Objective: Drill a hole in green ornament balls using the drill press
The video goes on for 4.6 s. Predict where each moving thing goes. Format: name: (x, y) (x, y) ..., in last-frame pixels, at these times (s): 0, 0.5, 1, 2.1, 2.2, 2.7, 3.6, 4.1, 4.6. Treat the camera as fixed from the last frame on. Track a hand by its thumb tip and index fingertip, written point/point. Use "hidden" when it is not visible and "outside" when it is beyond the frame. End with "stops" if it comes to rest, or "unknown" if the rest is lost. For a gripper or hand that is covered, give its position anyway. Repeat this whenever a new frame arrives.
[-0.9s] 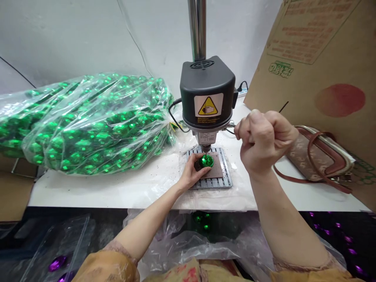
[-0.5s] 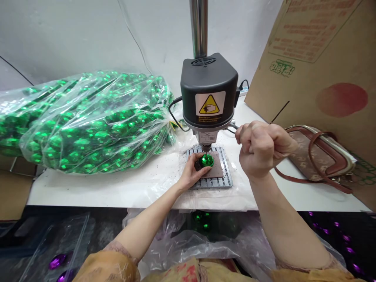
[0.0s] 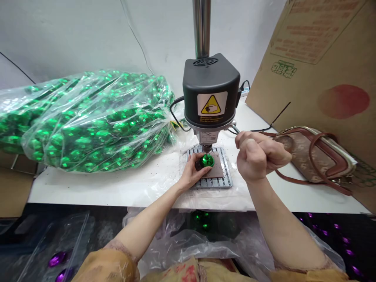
shiny green ornament ball: hidden hidden hidden hidden hidden (181, 136) (181, 138) (194, 153) (202, 158)
drill press feed lever: (236, 132) (236, 128) (234, 125) (234, 122) (234, 122) (233, 126) stops
left hand: (210, 167)/(205, 155) (211, 166)/(204, 156) (214, 249)/(213, 227) (155, 146)/(155, 151) (156, 151)/(156, 155) (184, 149)/(185, 149) (183, 144)/(181, 135) (192, 151)/(192, 147) (205, 160)/(201, 150)
right hand: (244, 142)/(255, 159) (252, 116)/(259, 144) (256, 95)/(259, 127) (253, 97)/(256, 129) (253, 97)/(256, 129) (254, 98)/(261, 129) (255, 97)/(260, 130) (260, 96)/(263, 129) (262, 96)/(263, 130)

